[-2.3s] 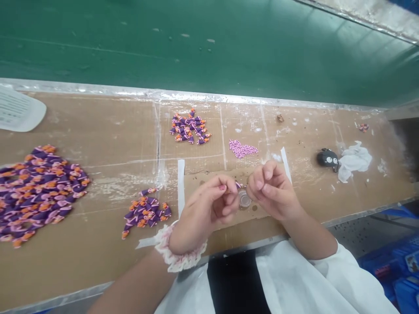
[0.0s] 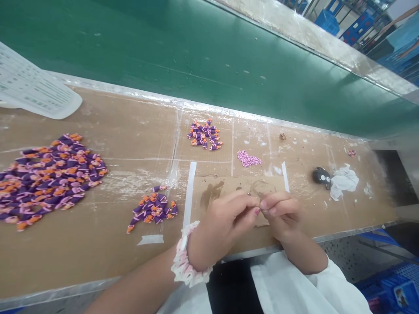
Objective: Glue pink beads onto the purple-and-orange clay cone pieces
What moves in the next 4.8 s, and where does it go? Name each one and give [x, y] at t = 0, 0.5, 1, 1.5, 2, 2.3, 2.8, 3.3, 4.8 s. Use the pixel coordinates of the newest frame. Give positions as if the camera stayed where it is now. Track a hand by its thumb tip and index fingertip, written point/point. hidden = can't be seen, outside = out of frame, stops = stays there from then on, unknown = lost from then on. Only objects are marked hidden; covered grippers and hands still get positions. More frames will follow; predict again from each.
purple-and-orange clay cone piece: hidden hidden [255, 213] [256, 203] [255, 199] [255, 197] [255, 193] [250, 195] [256, 194]
left hand: [254, 207]/[259, 218] [251, 209]/[256, 222] [248, 212]/[256, 220] [250, 208]/[260, 222] [248, 203]/[255, 216] [210, 165]/[207, 180] [257, 206]/[262, 209] [246, 206]/[258, 213] [258, 205]/[266, 210]
right hand: [265, 210]/[270, 218] [266, 217]/[266, 227] [271, 226]/[265, 238] [262, 216]/[272, 228] [269, 210]/[273, 209] [268, 202]/[273, 201] [269, 203]/[274, 206] [261, 211]/[266, 223] [273, 207]/[281, 215]

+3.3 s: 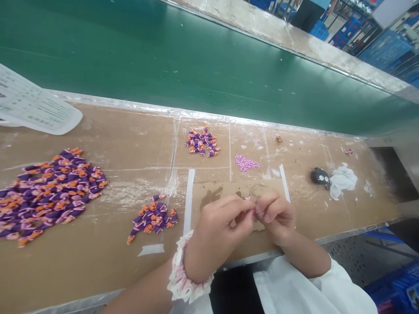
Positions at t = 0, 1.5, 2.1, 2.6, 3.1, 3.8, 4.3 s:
purple-and-orange clay cone piece: [248, 199] [253, 197] [253, 199] [255, 196] [260, 200] [256, 203] [254, 206]
left hand: [245, 210]/[256, 217] [256, 208]/[264, 214] [253, 209]/[258, 218] [257, 208]/[263, 217] [264, 213]/[271, 220] [258, 215]/[265, 219] [261, 219]/[265, 224]
right hand: [259, 215]/[264, 226] [270, 210]/[278, 217] [267, 212]/[275, 223] [266, 212]/[274, 223] [277, 210]/[285, 212] [268, 219]/[278, 229] [265, 222]/[276, 234]

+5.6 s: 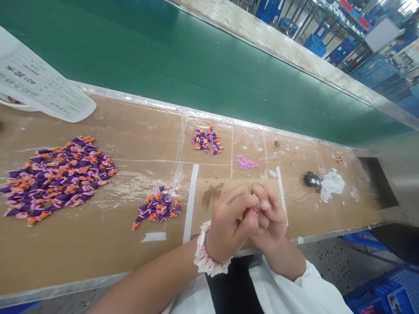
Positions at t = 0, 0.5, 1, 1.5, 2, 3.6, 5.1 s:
left hand: [252, 205]/[262, 217] [257, 222]/[263, 230] [226, 177]/[231, 188] [259, 211]/[256, 218] [252, 210]/[257, 220] unknown
right hand: [268, 211]/[274, 211] [304, 208]/[306, 213] [286, 211]/[290, 208] [267, 216]/[276, 217] [269, 217]/[275, 219] [258, 216]/[271, 231] [285, 207]/[292, 208]

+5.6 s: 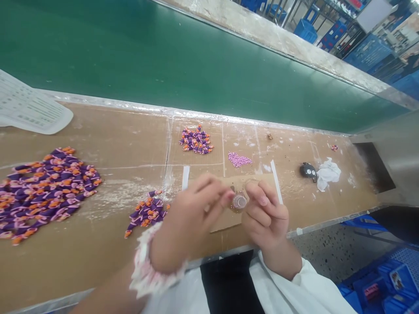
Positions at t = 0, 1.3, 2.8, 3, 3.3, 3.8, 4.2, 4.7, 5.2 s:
left hand: [224, 190]/[225, 196] [251, 213]/[256, 226] [259, 216]/[258, 232] [239, 217]/[250, 216] [227, 225]/[225, 205] [221, 231]/[230, 230] [218, 233]/[239, 232] [223, 225]/[235, 227] [223, 227]/[228, 230]
right hand: [266, 206]/[275, 206] [265, 216]/[272, 218] [267, 228]/[275, 230] [243, 232]/[232, 237] [243, 219]/[229, 227] [251, 214]/[235, 227] [255, 221]/[245, 225] [253, 220]/[245, 221] [252, 222]/[248, 222]

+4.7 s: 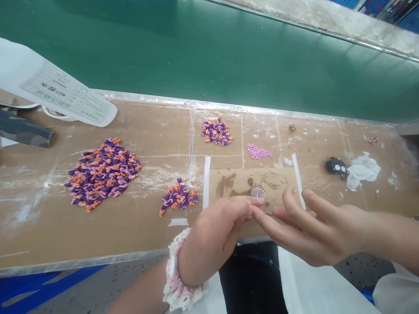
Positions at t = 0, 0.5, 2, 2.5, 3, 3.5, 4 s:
left hand: [244, 214]/[256, 218] [244, 216]/[250, 220] [231, 222]/[249, 222] [234, 215]/[250, 212] [235, 215]/[240, 226] [234, 217]/[243, 223] [232, 216]/[252, 210]
right hand: [274, 213]/[265, 213] [273, 215]/[269, 214] [271, 209]/[262, 213] [268, 211]/[263, 211] [269, 228]/[268, 222] [271, 216]/[266, 217] [269, 212]/[265, 215]

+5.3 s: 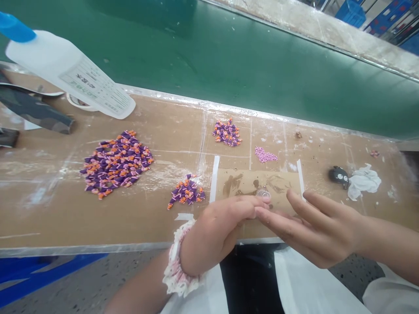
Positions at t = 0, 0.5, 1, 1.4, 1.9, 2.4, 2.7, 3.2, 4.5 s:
left hand: [243, 214]/[266, 216] [243, 212]/[262, 213] [239, 214]/[247, 219] [241, 213]/[254, 215] [240, 211]/[252, 213] [239, 212]/[251, 216] [239, 214]/[248, 214] [243, 215]/[247, 215] [238, 215]/[265, 206]
right hand: [280, 216]/[276, 217] [275, 228]/[276, 225] [272, 223]/[258, 222] [271, 221]/[266, 219] [269, 220]/[260, 214] [269, 215]/[264, 214] [267, 219]/[258, 216] [271, 216]/[250, 218] [273, 225]/[261, 214]

